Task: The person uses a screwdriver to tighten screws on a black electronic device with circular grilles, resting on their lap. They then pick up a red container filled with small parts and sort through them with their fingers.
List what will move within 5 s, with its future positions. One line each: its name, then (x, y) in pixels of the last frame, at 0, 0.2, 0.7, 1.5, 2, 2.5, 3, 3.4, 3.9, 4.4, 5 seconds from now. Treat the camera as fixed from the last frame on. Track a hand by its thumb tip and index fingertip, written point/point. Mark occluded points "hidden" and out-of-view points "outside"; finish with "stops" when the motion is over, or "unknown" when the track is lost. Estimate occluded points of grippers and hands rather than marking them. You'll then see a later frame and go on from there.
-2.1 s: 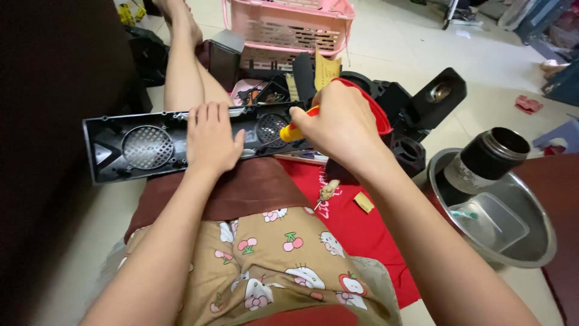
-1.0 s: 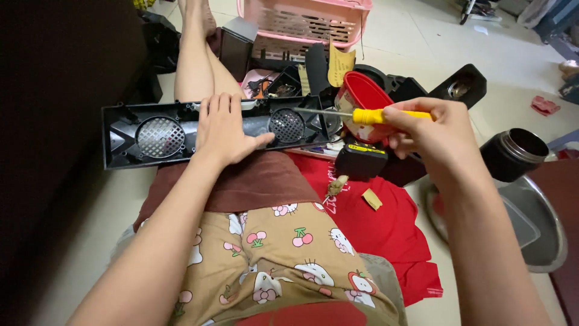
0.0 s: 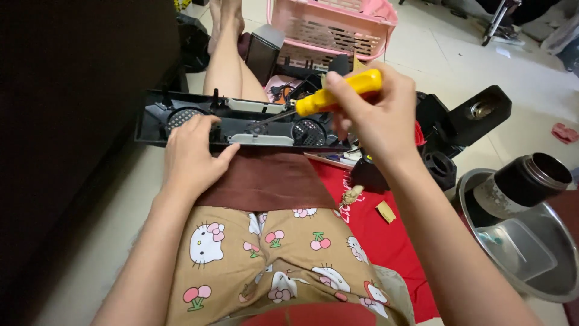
yellow and red screwdriver: (306, 107) (267, 111) (250, 116) (232, 110) (227, 117) (231, 118) (233, 118) (240, 124) (242, 124) (235, 128) (234, 130)
left hand: (232, 146)/(217, 124) (224, 148)/(218, 138) (225, 150)/(221, 145) (225, 149)/(222, 145) (225, 152)/(223, 145) (225, 150)/(223, 145) (225, 150)/(224, 145) (224, 151)/(225, 147) (222, 152)/(226, 146) (222, 152)/(220, 147) (221, 151)/(220, 147)
right hand: (333, 79)/(343, 87) (283, 82)/(300, 88) (255, 87)/(278, 90) (229, 88)/(241, 60) (212, 91)/(263, 91) (254, 119)/(241, 83) (246, 122)/(239, 95) (232, 84)/(275, 100) (235, 91)/(287, 107) (241, 134)/(259, 116) (239, 131)/(266, 114)

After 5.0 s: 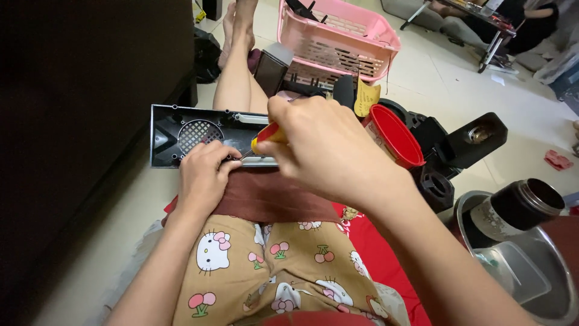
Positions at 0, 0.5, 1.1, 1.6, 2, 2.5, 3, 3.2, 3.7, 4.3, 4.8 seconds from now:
right hand: (265, 146)/(291, 132) (274, 152)/(276, 124) (261, 147)/(270, 115) (259, 120)/(297, 125) (258, 121)/(291, 119) (262, 140)/(279, 125) (278, 148)/(280, 125) (274, 125)/(293, 115) (266, 139)/(287, 123) (280, 149)/(282, 128) (267, 126)/(292, 129)

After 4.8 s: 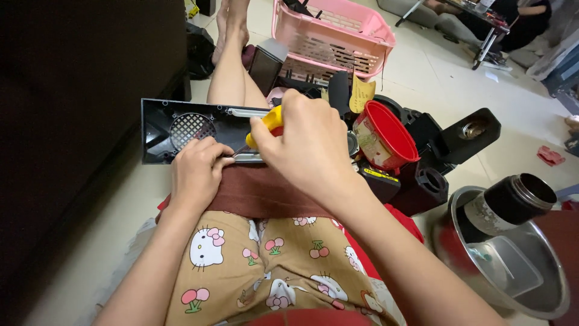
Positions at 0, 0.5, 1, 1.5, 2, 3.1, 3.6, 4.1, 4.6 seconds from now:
yellow and red screwdriver: (254, 139) (250, 148) (263, 141) (253, 132) (252, 138) (263, 140) (251, 139) (249, 143) (243, 145)
right hand: (261, 119)/(287, 122) (258, 169)/(266, 142) (269, 127)/(291, 127) (259, 120)/(277, 107) (267, 140)/(269, 121) (275, 119)/(299, 131) (259, 141)/(268, 124) (264, 152)/(269, 115) (243, 124)/(278, 121)

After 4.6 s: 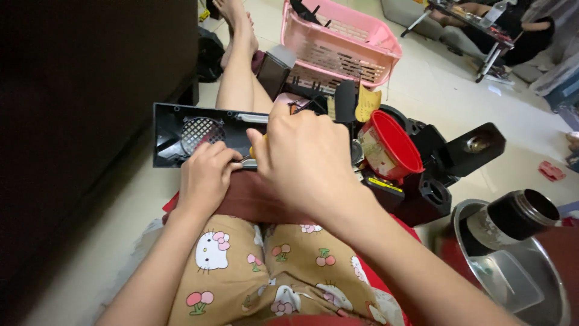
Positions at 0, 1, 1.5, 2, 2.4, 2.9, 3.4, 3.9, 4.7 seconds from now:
yellow and red screwdriver: (254, 151) (254, 151) (257, 148) (258, 151) (277, 147) (327, 159) (305, 180) (334, 167) (352, 139)
black speaker housing with circular grilles: (260, 140) (257, 140) (256, 142) (257, 141) (257, 141) (252, 150) (252, 152) (259, 162) (251, 159)
left hand: (235, 163)/(237, 160) (233, 163)/(234, 159) (234, 163)/(232, 161) (234, 162)/(234, 160) (238, 163)/(234, 163) (226, 166)/(225, 166) (259, 158)/(259, 161) (276, 168)/(267, 175) (296, 151)/(294, 142)
right hand: (255, 130)/(289, 129) (271, 154)/(272, 126) (253, 131)/(286, 130) (279, 161)/(283, 137) (288, 137)/(303, 137) (357, 163)/(348, 180) (333, 188)/(327, 199) (362, 179)/(358, 182) (369, 128)/(375, 126)

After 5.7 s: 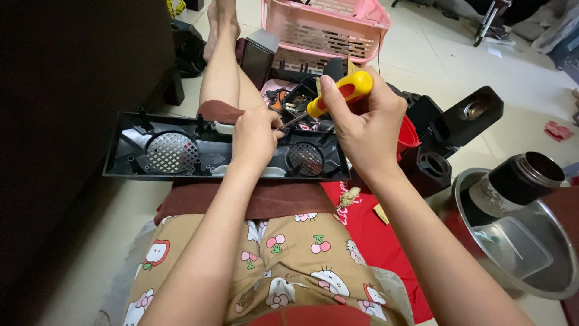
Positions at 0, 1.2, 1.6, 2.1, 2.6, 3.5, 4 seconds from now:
yellow and red screwdriver: (318, 107) (301, 118) (298, 125) (317, 125) (305, 126) (309, 127) (303, 130)
black speaker housing with circular grilles: (235, 152) (242, 154) (249, 152) (245, 156) stops
right hand: (322, 80)/(336, 81) (303, 132)/(317, 106) (286, 125)/(301, 85) (315, 130)/(352, 128) (308, 144)/(325, 112) (305, 117)/(351, 119) (314, 151)/(324, 106)

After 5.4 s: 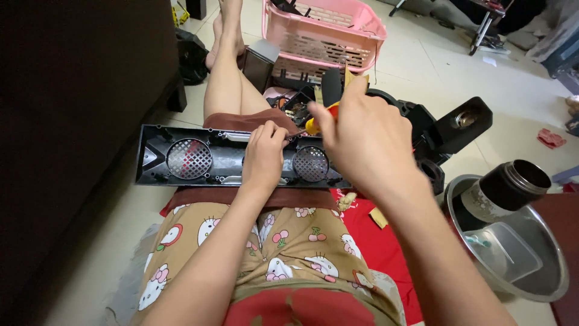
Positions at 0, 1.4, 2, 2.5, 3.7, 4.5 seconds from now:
yellow and red screwdriver: (314, 126) (308, 126) (310, 132) (315, 133) (298, 135) (302, 131)
left hand: (283, 143)/(286, 137) (288, 147)/(280, 137) (284, 147)/(281, 135) (283, 148)/(281, 135) (275, 136)/(272, 122) (276, 136)/(273, 120)
right hand: (318, 103)/(357, 108) (325, 141)/(317, 110) (320, 136)/(345, 130) (304, 131)/(342, 128) (301, 154)/(323, 122) (305, 145)/(328, 113)

